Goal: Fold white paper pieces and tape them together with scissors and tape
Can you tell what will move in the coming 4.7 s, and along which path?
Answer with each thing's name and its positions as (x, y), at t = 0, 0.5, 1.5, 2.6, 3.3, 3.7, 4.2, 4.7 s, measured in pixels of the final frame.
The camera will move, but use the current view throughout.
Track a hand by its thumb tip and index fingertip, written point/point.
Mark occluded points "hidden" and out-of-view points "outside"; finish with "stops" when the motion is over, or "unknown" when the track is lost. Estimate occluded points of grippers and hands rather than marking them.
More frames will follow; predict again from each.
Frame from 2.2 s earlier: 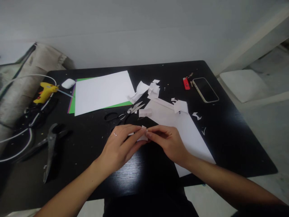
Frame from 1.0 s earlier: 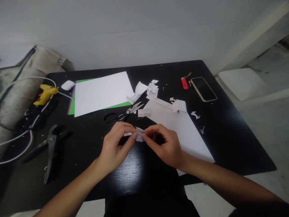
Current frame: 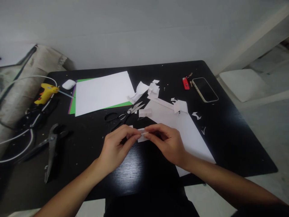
folded white paper strip: (142, 135) (143, 134) (142, 135) (137, 129) (142, 136) (141, 139) (140, 138) (141, 135)
left hand: (138, 135)/(140, 135) (138, 137)/(142, 136) (138, 137)/(140, 139) (129, 124)/(128, 131) (138, 128)/(139, 131) (140, 130)/(139, 132) (140, 131)/(135, 130) (138, 133)/(136, 129)
right hand: (145, 135)/(144, 130) (144, 137)/(145, 137) (145, 135)/(145, 137) (148, 126)/(145, 123) (146, 136)/(143, 133) (149, 134)/(144, 135) (149, 133)/(142, 135) (143, 137)/(146, 125)

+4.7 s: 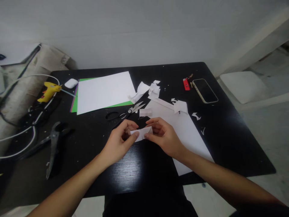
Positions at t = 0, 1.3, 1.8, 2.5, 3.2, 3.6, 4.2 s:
left hand: (138, 132)/(137, 128) (142, 141)/(145, 130) (142, 142)/(144, 130) (144, 143)/(146, 129) (138, 134)/(137, 127) (138, 134)/(138, 130) (138, 133)/(138, 131)
right hand: (144, 136)/(147, 124) (143, 134)/(147, 129) (148, 124)/(145, 128) (141, 139)/(146, 132) (143, 134)/(148, 128) (143, 133)/(144, 132) (140, 137)/(146, 134)

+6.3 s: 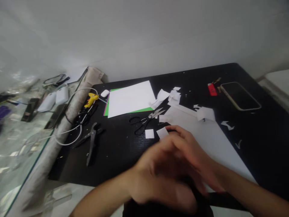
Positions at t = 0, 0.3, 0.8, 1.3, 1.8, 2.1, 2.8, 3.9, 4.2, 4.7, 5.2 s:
folded white paper strip: (163, 133) (164, 137) (164, 136) (163, 140) (167, 134) (169, 133) (172, 130) (170, 133) (170, 133) (169, 135) (170, 137)
small white paper square: (149, 134) (149, 134) (149, 134) (149, 133) (149, 133) (150, 133) (157, 134) (160, 134) (160, 135) (159, 138) (160, 139)
left hand: outside/(195, 198) (152, 120)/(149, 126) (153, 128)/(153, 127) (153, 131)/(154, 126) (154, 134)/(152, 127) (154, 132)/(151, 131) (158, 133)/(156, 129) (158, 139)/(161, 139) (159, 140)/(162, 135) (161, 143)/(165, 136) (164, 144)/(166, 135)
right hand: (165, 136)/(165, 128) (164, 133)/(164, 127) (164, 133)/(164, 127) (163, 137)/(163, 126) (166, 134)/(165, 122) (167, 133)/(168, 121) (166, 130)/(171, 130) (164, 138)/(167, 128) (165, 138)/(167, 130) (162, 137)/(167, 133) (162, 137)/(165, 135)

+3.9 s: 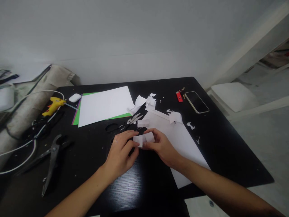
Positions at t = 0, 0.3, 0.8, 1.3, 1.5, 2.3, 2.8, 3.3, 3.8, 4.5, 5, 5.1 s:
folded white paper strip: (147, 139) (147, 138) (146, 140) (146, 143) (146, 143) hidden hidden hidden (142, 141) stops
thin white tape roll: hidden hidden hidden hidden hidden hidden hidden (3, 76) (49, 92) (140, 123) (140, 128) (140, 128)
left hand: (136, 146)/(139, 146) (138, 147)/(140, 141) (139, 149)/(142, 142) (142, 150)/(143, 141) (143, 151)/(144, 140) (24, 91)/(17, 92) (28, 92)/(15, 94) (12, 78)/(2, 85) unknown
right hand: (141, 145)/(145, 133) (142, 144)/(145, 136) (140, 143)/(145, 138) (140, 143)/(143, 141) (140, 142)/(142, 140) unknown

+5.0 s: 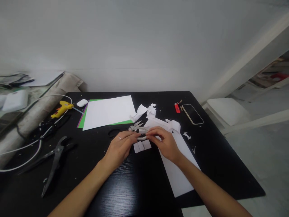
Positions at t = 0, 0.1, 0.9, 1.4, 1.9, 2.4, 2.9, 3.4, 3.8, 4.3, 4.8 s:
thin white tape roll: (141, 134) (142, 134) (138, 134) (141, 136) (129, 129) (132, 128) (140, 133) (144, 137) (148, 131) (152, 126) (151, 130)
left hand: (132, 141)/(139, 142) (133, 141)/(139, 142) (134, 142)/(141, 144) (141, 146)/(142, 144) (134, 138)/(135, 139) (135, 138)/(133, 139) (141, 144)/(137, 147) (144, 147)/(137, 146) (120, 134)/(121, 130) (118, 141)/(115, 137) (121, 145)/(114, 141)
right hand: (147, 135)/(146, 136) (147, 135)/(147, 136) (149, 133)/(149, 136) (154, 132)/(152, 135) (154, 136)/(150, 137) (145, 139)/(146, 128) (140, 143)/(142, 125) (140, 156)/(143, 129) (143, 145)/(147, 125) (149, 135)/(150, 120) (151, 134)/(149, 120)

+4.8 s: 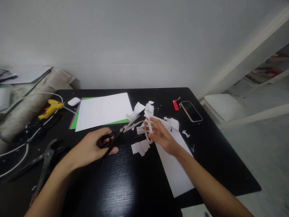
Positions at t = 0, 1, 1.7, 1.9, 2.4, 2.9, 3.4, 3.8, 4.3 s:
black-handled scissors: (121, 130) (122, 132) (127, 138) (129, 140) (125, 133) (123, 133) (126, 132) stops
curled white paper scrap: (137, 110) (137, 110) (137, 110) (137, 110) (137, 110) (137, 110) (137, 110) (137, 110) (138, 123)
left hand: (117, 147)/(109, 143) (115, 141)/(109, 144) (113, 144)/(115, 142) (114, 145)/(116, 143) (112, 140)/(112, 138) (111, 140)/(110, 137) (114, 134)/(112, 133) (127, 120)/(132, 113) (132, 115)/(131, 118)
right hand: (149, 134)/(147, 119) (147, 134)/(148, 120) (149, 130)/(146, 127) (145, 133)/(145, 133) (151, 125)/(152, 125) (152, 125)/(153, 122) (152, 125)/(153, 125) (150, 128)/(151, 128) (147, 132)/(148, 130)

